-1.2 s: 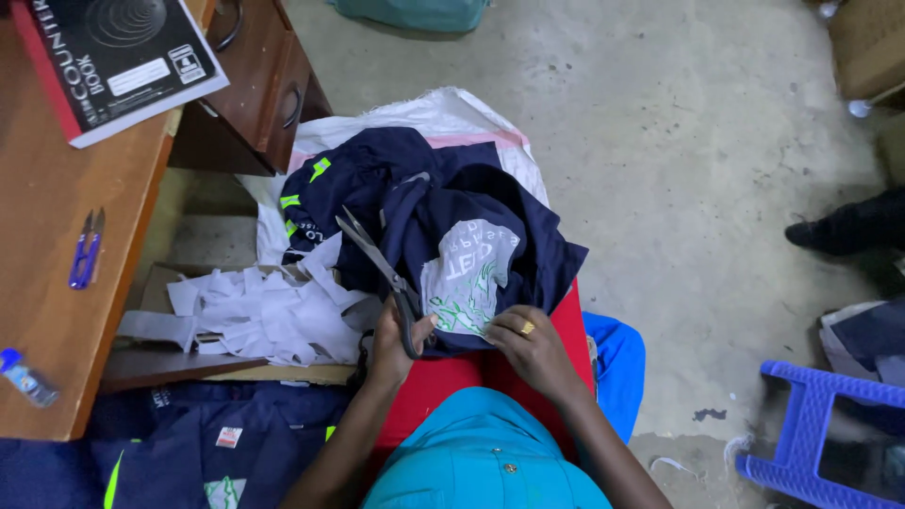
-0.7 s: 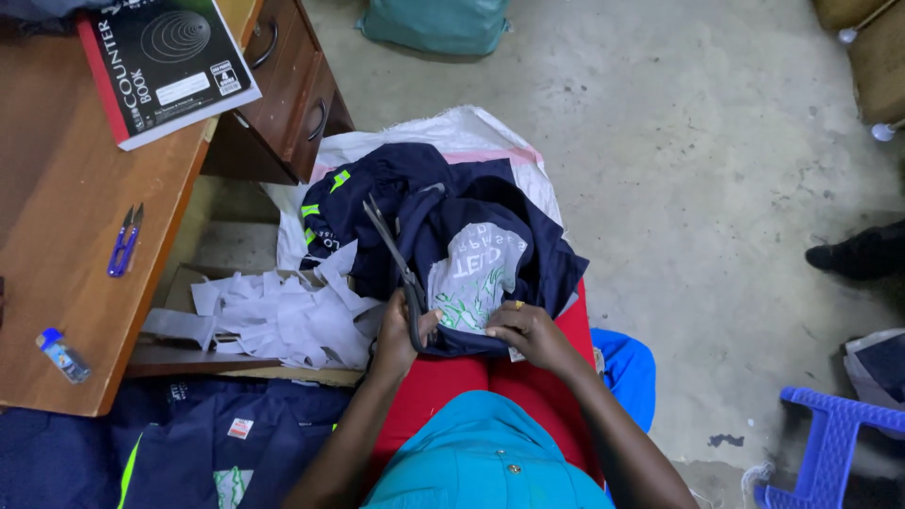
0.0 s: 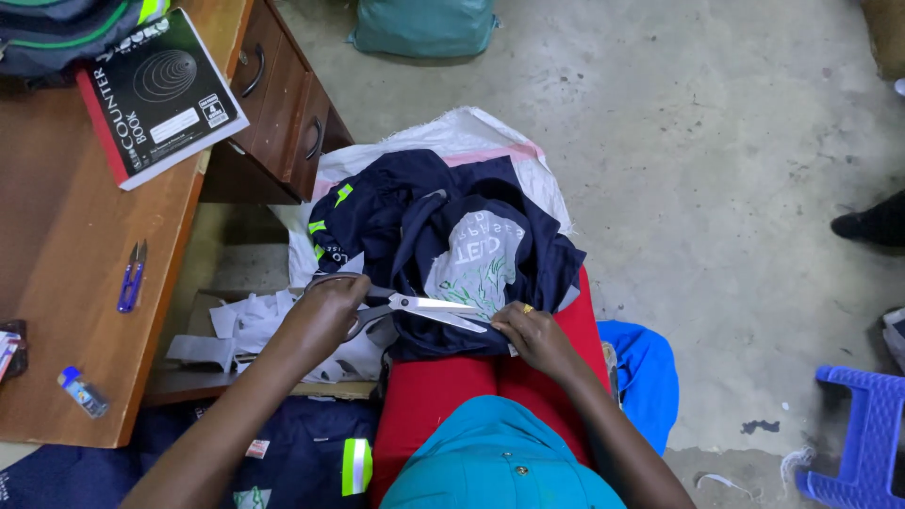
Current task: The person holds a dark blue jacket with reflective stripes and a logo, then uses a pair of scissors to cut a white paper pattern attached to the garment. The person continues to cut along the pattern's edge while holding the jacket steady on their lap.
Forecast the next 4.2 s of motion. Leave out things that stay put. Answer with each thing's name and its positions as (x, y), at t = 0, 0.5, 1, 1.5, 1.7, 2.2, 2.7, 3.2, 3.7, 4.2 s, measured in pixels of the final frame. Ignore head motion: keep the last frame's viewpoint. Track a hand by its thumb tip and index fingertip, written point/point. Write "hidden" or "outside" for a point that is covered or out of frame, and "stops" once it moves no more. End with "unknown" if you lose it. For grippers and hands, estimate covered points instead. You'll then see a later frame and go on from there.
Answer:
large black-handled scissors: (402, 303) (405, 292) (420, 292) (427, 296) (428, 295) (395, 275) (456, 270) (445, 284) (452, 299) (429, 280)
dark blue jacket with white-backed logo: (481, 266) (486, 258) (487, 255) (487, 256) (487, 255) (488, 257) (493, 261) (482, 275) (483, 283) (487, 286)
left hand: (350, 315)/(367, 289) (356, 288)/(367, 282) (372, 290)/(382, 283) (375, 288)/(387, 285) (377, 295)/(388, 285) (386, 318)/(373, 299) (483, 296)/(463, 292) (470, 317)/(461, 311) (477, 313)/(458, 307) (468, 318)/(452, 308)
right hand: (492, 324)/(491, 325) (502, 318)/(500, 319) (512, 318)/(507, 318) (510, 324)/(504, 323) (512, 325)/(506, 321) (511, 304)/(509, 310) (497, 311)/(507, 310) (566, 292)/(557, 293) (529, 292)/(520, 300) (511, 300)/(534, 283)

